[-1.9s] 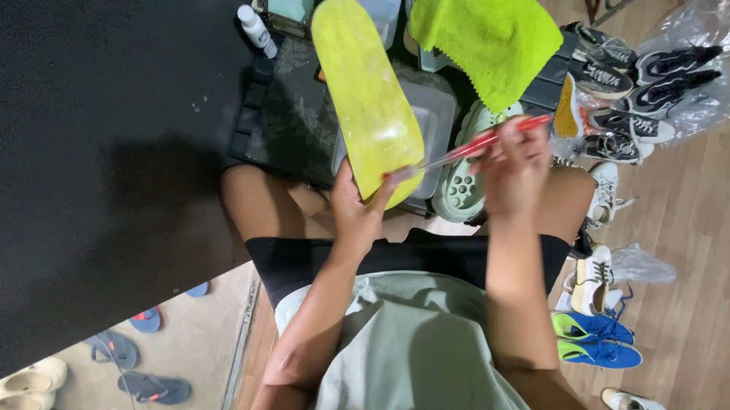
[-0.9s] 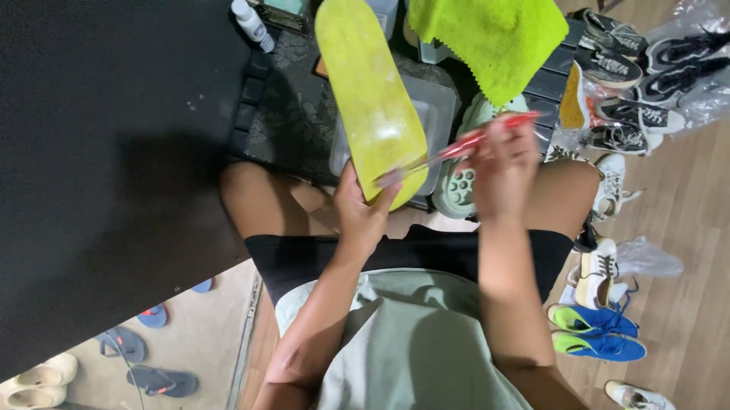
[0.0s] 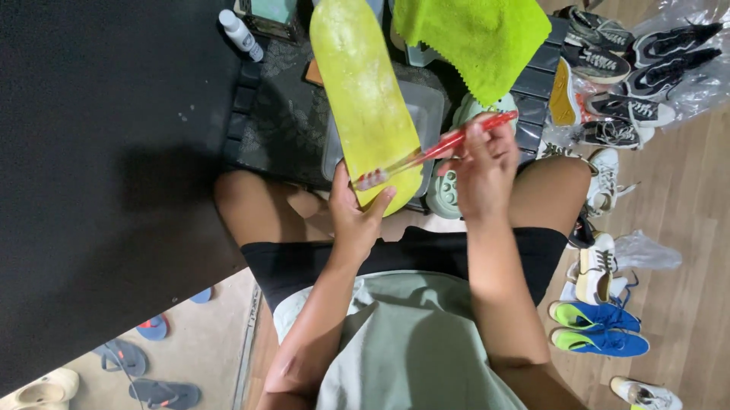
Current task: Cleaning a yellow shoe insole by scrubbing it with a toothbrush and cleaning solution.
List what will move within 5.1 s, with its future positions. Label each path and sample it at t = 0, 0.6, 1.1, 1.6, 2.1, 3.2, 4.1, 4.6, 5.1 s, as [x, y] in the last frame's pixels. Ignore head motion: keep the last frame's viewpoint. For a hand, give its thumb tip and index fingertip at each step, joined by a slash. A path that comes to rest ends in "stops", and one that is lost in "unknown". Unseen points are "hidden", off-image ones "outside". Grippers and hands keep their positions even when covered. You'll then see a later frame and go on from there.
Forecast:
yellow shoe insole: [365, 102] [386, 103] [386, 106] [389, 111] [336, 129] [329, 135] [409, 143] [414, 157] [411, 158]
red toothbrush: [437, 150] [457, 136] [444, 140] [456, 134] [438, 147] [464, 150] [463, 143] [451, 147] [450, 148]
left hand: [396, 188]/[363, 151] [399, 190]/[368, 148] [396, 194]/[367, 150] [395, 193]/[367, 147] [367, 182]/[320, 148] [353, 179]/[316, 146] [388, 190]/[379, 147] [386, 200]/[379, 155] [387, 201]/[379, 152]
right hand: [479, 123]/[478, 124] [504, 109]/[503, 112] [491, 109]/[489, 113] [502, 106]/[499, 113] [446, 138]/[449, 138] [502, 142]/[502, 147] [515, 115]/[513, 115] [485, 119]/[488, 121] [488, 118]/[488, 123]

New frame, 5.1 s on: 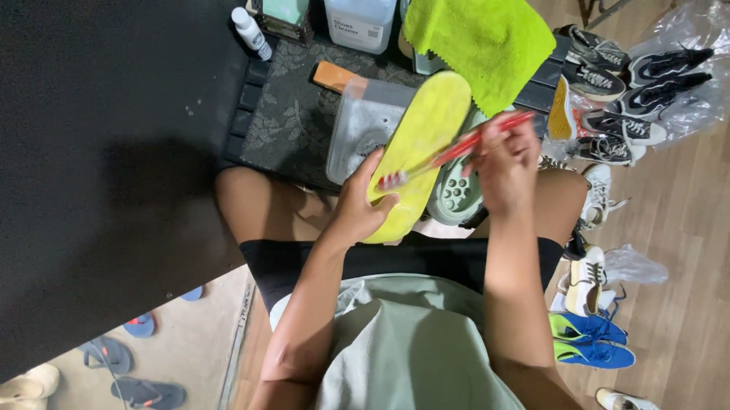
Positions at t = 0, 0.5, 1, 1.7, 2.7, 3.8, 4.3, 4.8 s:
yellow shoe insole: [417, 157] [415, 157] [405, 156] [344, 129] [327, 162] [335, 156] [332, 153] [350, 157]
red toothbrush: [456, 149] [461, 137] [480, 128] [465, 141] [469, 162] [469, 153] [481, 143] [473, 136]
left hand: [393, 199]/[386, 151] [394, 202]/[386, 150] [391, 199]/[382, 147] [366, 175]/[331, 140] [340, 166]/[312, 145] [331, 165]/[319, 144] [322, 157]/[321, 138] [344, 165]/[340, 142]
right hand: [494, 122]/[493, 127] [496, 112]/[498, 124] [527, 110]/[528, 112] [482, 127]/[487, 128] [498, 153]/[501, 155] [496, 149]/[496, 158] [508, 144]/[500, 155] [519, 130]/[514, 135]

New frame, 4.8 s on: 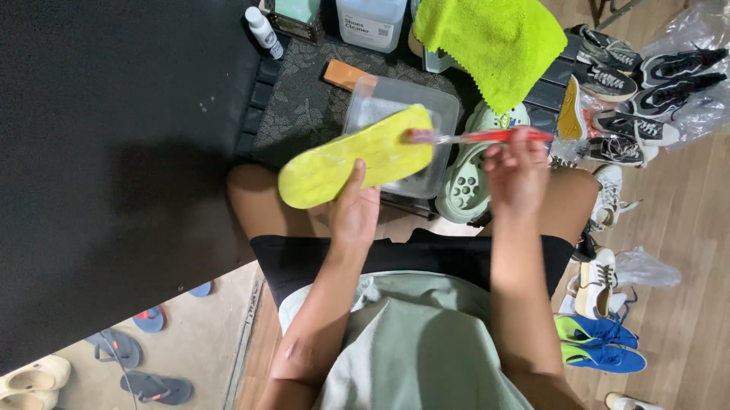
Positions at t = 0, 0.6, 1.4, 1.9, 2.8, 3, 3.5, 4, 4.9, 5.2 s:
yellow shoe insole: [356, 158] [357, 167] [361, 167] [364, 178] [369, 181] [372, 184] [372, 180] [384, 182] [367, 183] [364, 180]
red toothbrush: [479, 137] [463, 135] [431, 148] [456, 150] [457, 155] [464, 150] [451, 159] [433, 169] [446, 158] [455, 156]
left hand: [350, 166]/[346, 144] [361, 175]/[340, 156] [369, 175]/[351, 156] [372, 181]/[365, 170] [373, 177]/[372, 178] [376, 181]/[374, 181] [375, 181]/[373, 178] [385, 185]/[386, 179] [380, 187]/[363, 175] [375, 185]/[352, 169]
right hand: [525, 130]/[521, 136] [512, 129]/[512, 131] [480, 133]/[479, 138] [507, 128]/[500, 132] [505, 125]/[499, 129] [512, 123]/[506, 129] [499, 133]/[494, 142] [476, 140]/[471, 149] [491, 142]/[487, 145] [502, 139]/[498, 141]

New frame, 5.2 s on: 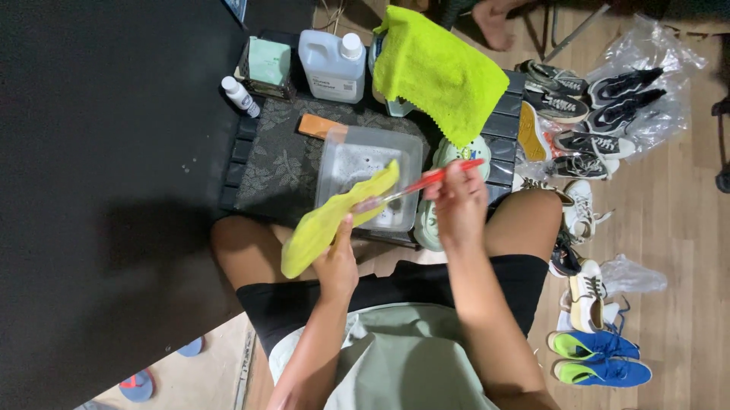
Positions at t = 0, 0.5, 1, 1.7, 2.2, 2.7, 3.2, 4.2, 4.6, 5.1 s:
yellow shoe insole: [339, 216] [332, 216] [338, 216] [348, 216] [342, 217] [346, 218] [339, 221] [353, 221] [351, 214] [362, 206]
red toothbrush: [417, 186] [399, 193] [414, 183] [426, 181] [410, 190] [408, 188] [407, 192] [407, 194] [398, 196] [423, 183]
left hand: [350, 220]/[327, 207] [351, 218]/[325, 204] [355, 219]/[328, 204] [364, 225]/[343, 213] [359, 224]/[339, 211] [362, 224]/[343, 212] [360, 228]/[341, 216] [356, 218]/[346, 196] [352, 217]/[345, 194] [363, 215]/[352, 193]
right hand: [457, 165]/[454, 168] [436, 173]/[433, 175] [456, 164]/[454, 166] [467, 165]/[464, 167] [449, 169]/[448, 172] [446, 171]/[440, 171] [444, 176]/[442, 178] [443, 176]/[437, 177] [435, 176]/[430, 177] [463, 167]/[459, 171]

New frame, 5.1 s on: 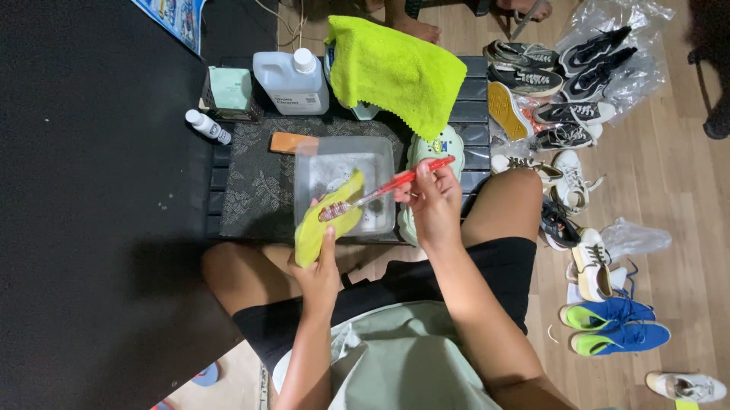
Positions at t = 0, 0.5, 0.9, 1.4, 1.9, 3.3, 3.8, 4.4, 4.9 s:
yellow shoe insole: [328, 219] [335, 214] [339, 215] [300, 215] [314, 182] [288, 220] [288, 224] [282, 220] [263, 205]
red toothbrush: [388, 187] [375, 199] [409, 190] [432, 170] [385, 197] hidden hidden [515, 235] [393, 181]
left hand: [330, 228]/[316, 208] [333, 230]/[327, 221] [334, 233]/[336, 215] [328, 244]/[324, 242] [355, 248]/[354, 250] [273, 221]/[238, 202] [274, 224]/[235, 205] [272, 233]/[223, 214] [228, 234]/[197, 222]
right hand: [424, 165]/[422, 169] [407, 170]/[403, 170] [444, 162]/[442, 163] [470, 154]/[468, 153] [369, 197]/[361, 198] unknown

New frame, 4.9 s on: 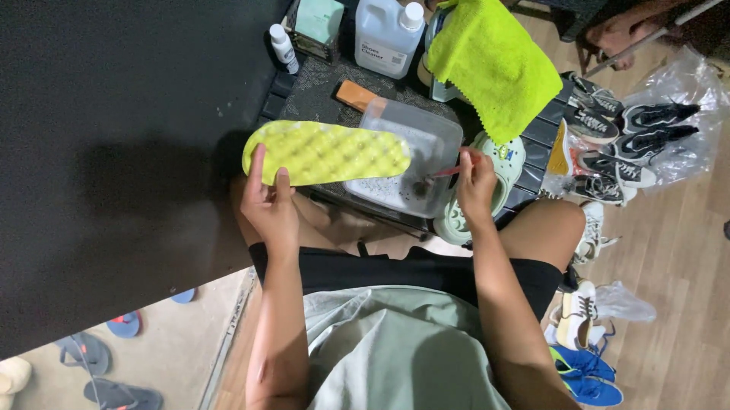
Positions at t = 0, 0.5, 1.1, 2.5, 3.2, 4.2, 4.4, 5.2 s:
yellow shoe insole: [326, 153] [378, 163] [380, 179] [372, 180] [382, 192] [386, 194] stops
red toothbrush: [446, 173] [424, 208] [459, 216] [492, 175] [429, 180] [404, 187] [414, 176] [416, 177]
left hand: [281, 170]/[257, 147] [329, 183]/[300, 146] [347, 176]/[319, 151] [360, 179]/[341, 158] [384, 192]/[363, 158] [388, 193]/[369, 158] stops
right hand: [466, 153]/[461, 151] [441, 222]/[444, 215] [454, 214]/[455, 214] [496, 178]/[503, 184] [432, 175]/[447, 176] [419, 178]/[434, 175] [425, 172]/[439, 172] [425, 171]/[444, 171]

